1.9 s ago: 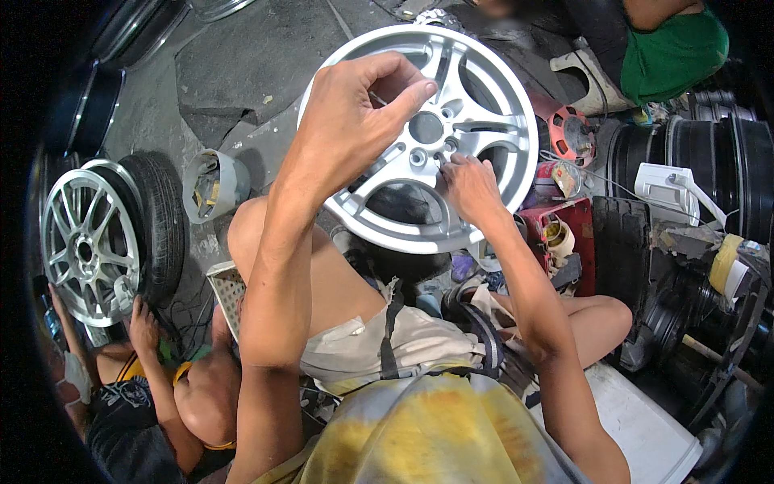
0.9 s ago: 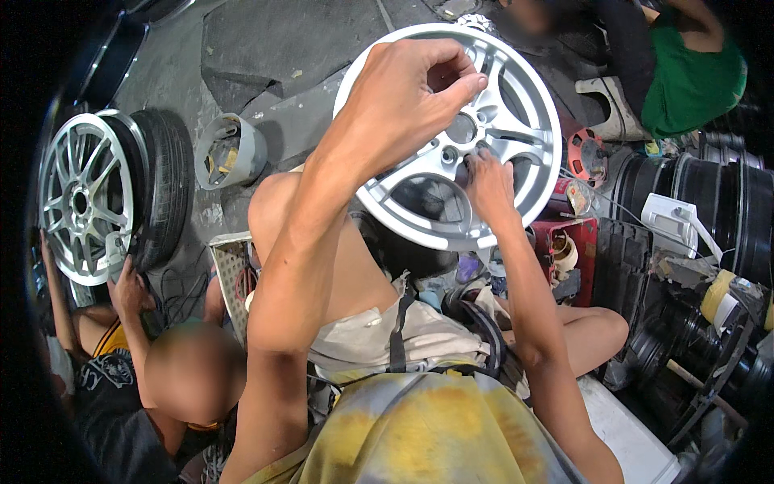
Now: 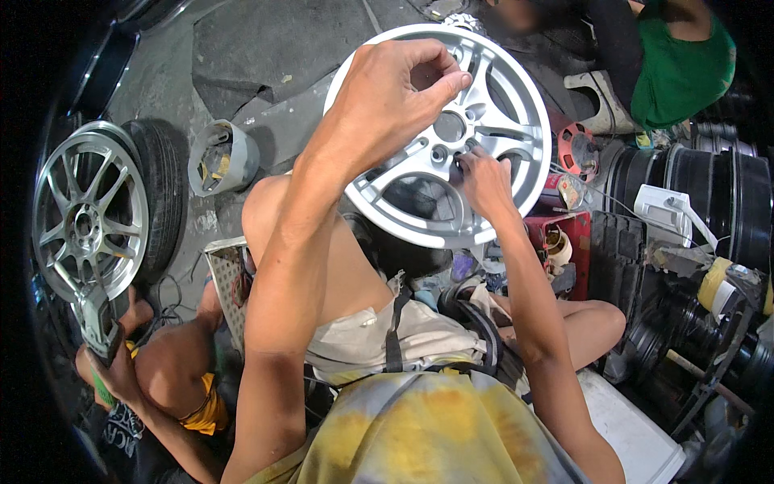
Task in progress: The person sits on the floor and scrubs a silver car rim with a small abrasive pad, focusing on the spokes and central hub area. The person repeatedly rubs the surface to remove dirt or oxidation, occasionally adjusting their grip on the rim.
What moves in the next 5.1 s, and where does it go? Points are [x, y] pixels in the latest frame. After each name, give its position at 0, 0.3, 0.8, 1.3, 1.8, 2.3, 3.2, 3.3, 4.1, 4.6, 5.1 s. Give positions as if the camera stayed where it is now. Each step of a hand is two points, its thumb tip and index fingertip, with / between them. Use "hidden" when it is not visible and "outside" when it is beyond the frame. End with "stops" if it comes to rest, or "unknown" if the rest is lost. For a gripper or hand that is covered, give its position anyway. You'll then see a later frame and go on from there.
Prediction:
small grey abrasive pad: [457, 171] [460, 171] [461, 166] [522, 223] [537, 163] [447, 183] [442, 180] [444, 178] [443, 181] [451, 168] [454, 171]
left hand: [463, 79]/[446, 82] [454, 75]/[433, 79] [451, 76]/[428, 81] [384, 111]/[365, 133] [405, 163]/[401, 191] [421, 72]/[409, 85] [443, 68]/[424, 72] [446, 67]/[426, 70] [447, 62]/[424, 62] [429, 49]/[411, 53] [426, 44]/[407, 59]
right hand: [465, 171]/[461, 165] [468, 174]/[464, 169] [469, 173]/[469, 175] [532, 214]/[521, 217] [540, 166]/[531, 164] [450, 197]/[448, 187] [443, 193]/[445, 191] [444, 187]/[446, 185] [448, 191]/[447, 192] [456, 181]/[455, 183] [457, 179]/[453, 180]

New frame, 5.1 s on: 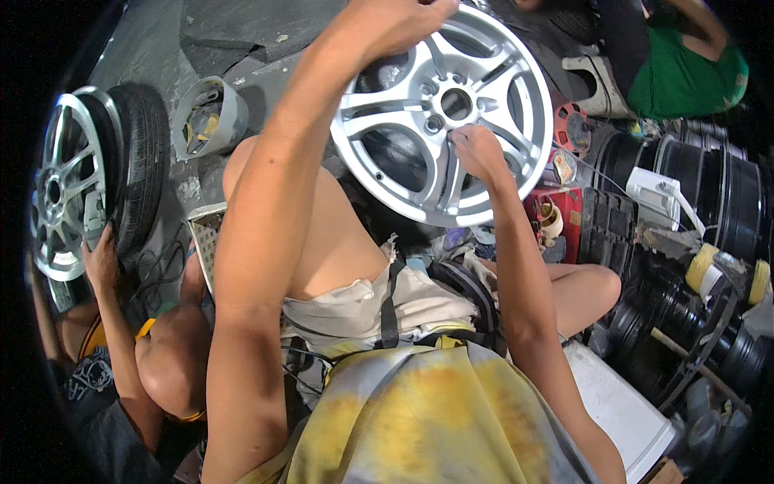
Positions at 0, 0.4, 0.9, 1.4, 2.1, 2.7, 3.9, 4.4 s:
silver five-double-spoke car rim: [447, 111] [447, 111] [447, 111] [447, 111] [447, 111] [447, 111] [439, 103] [449, 96]
small grey abrasive pad: [452, 137] [450, 138] [448, 138] [447, 151] [447, 135] [443, 143] [511, 161] [580, 197]
left hand: [453, 2]/[427, 15] [441, 10]/[412, 17] [442, 10]/[416, 15] [441, 1]/[421, 7] outside outside [391, 70]/[363, 95] [442, 144]/[406, 135]
right hand: [455, 144]/[450, 145] [452, 149]/[451, 151] [450, 146]/[449, 149] [451, 158]/[450, 165] [452, 144]/[452, 151] [449, 145]/[449, 152] [521, 157]/[511, 168] [582, 195]/[571, 195]

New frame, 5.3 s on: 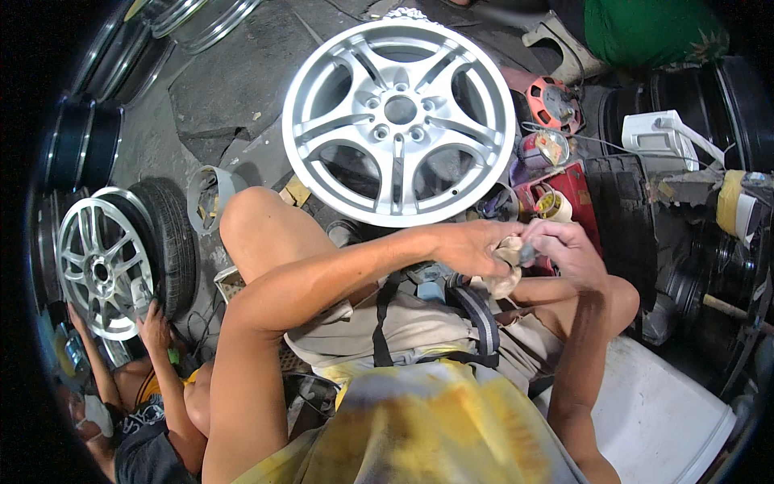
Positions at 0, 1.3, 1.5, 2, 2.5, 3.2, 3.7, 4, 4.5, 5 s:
small grey abrasive pad: [527, 253] [489, 214] [488, 210] [498, 202] [481, 196] [470, 200] [471, 177] [417, 150] [408, 140] [413, 151]
beige rag: [503, 266] [435, 121] [465, 133] [401, 74] [432, 32] [423, 83] [406, 142] [359, 200] [314, 114] [315, 107]
left hand: [503, 263]/[521, 234] [442, 134]/[442, 135] [461, 138]/[465, 136] [399, 79]/[409, 66] [431, 48]/[430, 39] [429, 97]/[422, 92] [406, 173]/[402, 170] [366, 198]/[354, 195] [279, 102]/[278, 113] [270, 90]/[268, 108]
right hand: [537, 237]/[528, 245] [501, 206]/[495, 213] [499, 205]/[493, 213] [504, 198]/[496, 204] [495, 191]/[486, 198] [485, 196]/[479, 200] [476, 185]/[473, 180] [417, 154]/[420, 149] [412, 147]/[415, 148] [410, 152]/[417, 157]

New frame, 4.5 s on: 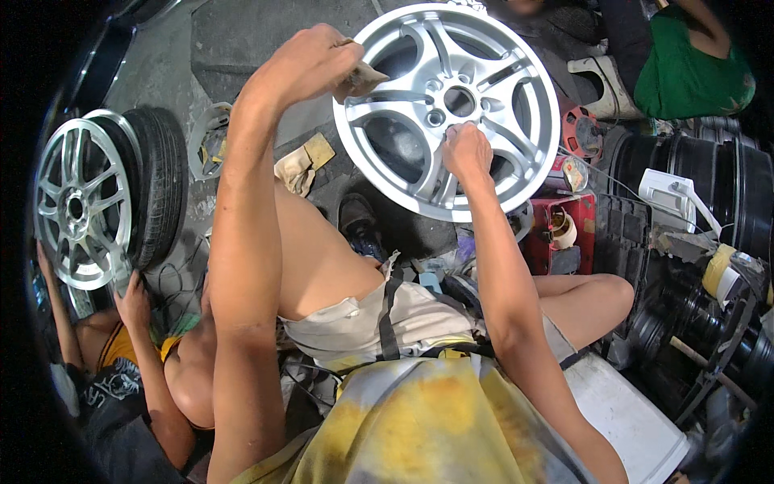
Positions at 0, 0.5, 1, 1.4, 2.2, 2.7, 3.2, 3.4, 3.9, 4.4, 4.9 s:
small grey abrasive pad: [447, 133] [449, 145] [453, 139] [453, 134] [450, 136] [501, 170] [513, 185] [525, 185] [523, 206] [490, 202] [539, 143]
beige rag: [359, 80] [357, 69] [368, 68] [369, 63] [421, 102] [441, 120] [437, 123] [436, 117] [424, 112] [440, 117] [455, 121]
left hand: [353, 56]/[337, 68] [348, 40]/[330, 59] [357, 38]/[332, 57] [355, 39]/[332, 55] [413, 76]/[395, 78] [459, 147]/[448, 142] [454, 159]/[446, 150] [461, 153]/[452, 150] [443, 110]/[420, 101] [389, 74]/[379, 85] [405, 124]/[402, 124]
right hand: [450, 141]/[450, 142] [447, 145]/[450, 152] [453, 148]/[453, 153] [452, 140]/[454, 144] [447, 147]/[452, 149] [511, 170]/[506, 171] [523, 185]/[517, 184] [534, 187]/[527, 188] [537, 209]/[529, 215] [505, 197]/[492, 200] [554, 146]/[540, 145]

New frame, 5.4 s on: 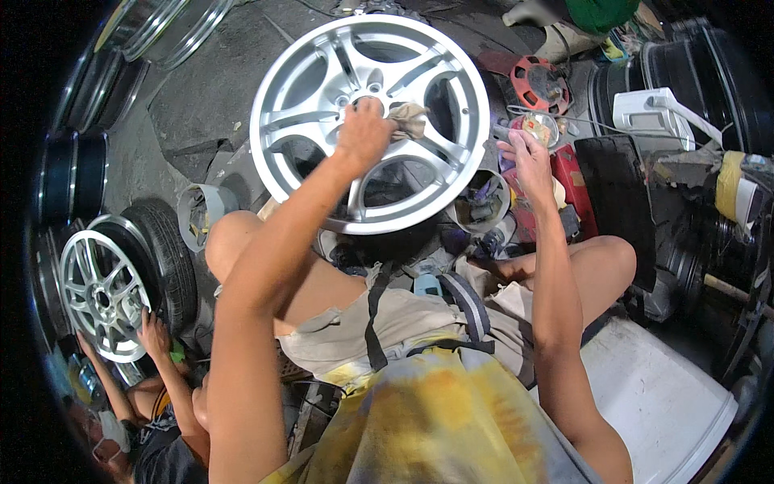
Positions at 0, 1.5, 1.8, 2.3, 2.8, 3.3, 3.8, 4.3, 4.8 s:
small grey abrasive pad: [501, 131] [409, 131] [409, 124] [411, 126] [413, 126] [384, 139] [371, 138] stops
beige rag: [406, 120] [377, 173] [343, 159] [256, 126] [260, 126] [247, 129] [263, 123] [251, 126] [256, 123]
left hand: [387, 138]/[394, 130] [387, 150]/[399, 131] [379, 120]/[382, 105] [256, 77]/[269, 67] [254, 76]/[264, 67] [237, 84]/[245, 75] [256, 86]/[265, 84] [240, 92]/[255, 88] [242, 87]/[253, 82]
right hand: [513, 131]/[504, 132] [425, 145]/[422, 139] [418, 133]/[419, 134] [420, 132]/[422, 132] [419, 126]/[426, 129] [390, 141]/[393, 137] [383, 141]/[383, 138] stops

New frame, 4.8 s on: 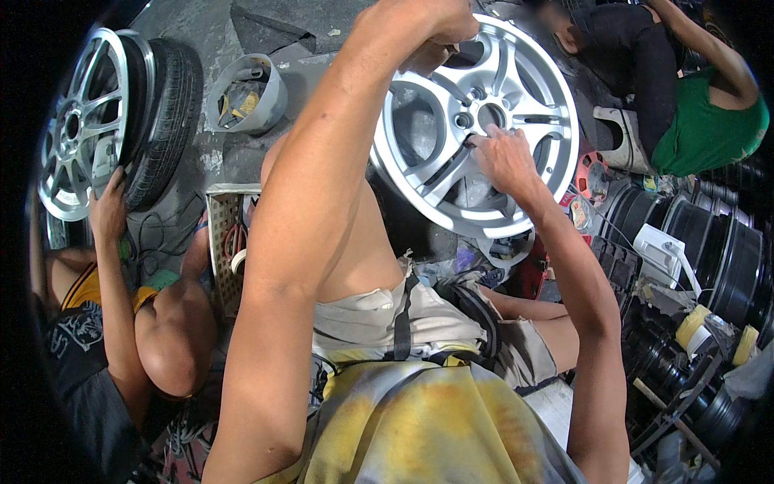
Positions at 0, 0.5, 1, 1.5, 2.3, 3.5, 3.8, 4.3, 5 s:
small grey abrasive pad: [474, 142] [472, 140] [473, 149] [506, 236] [496, 179] [482, 151] [485, 147] [485, 161] [493, 152]
beige rag: [428, 57] [431, 60] [442, 64] [410, 95] [434, 97] [458, 79] [455, 75] [430, 69] [398, 66]
left hand: [458, 19]/[456, 21] [465, 22]/[464, 23] [455, 38]/[456, 36] [423, 80]/[425, 75] [449, 70]/[465, 66] [477, 46]/[485, 42] [478, 43]/[486, 41] [454, 29]/[459, 31] [456, 24]/[438, 32]
right hand: [480, 151]/[480, 149] [473, 150]/[477, 151] [488, 160]/[484, 156] [524, 231]/[508, 229] [499, 181]/[499, 171] [481, 166]/[479, 163] [485, 158]/[481, 158] [488, 169]/[486, 170] [490, 158]/[488, 156]

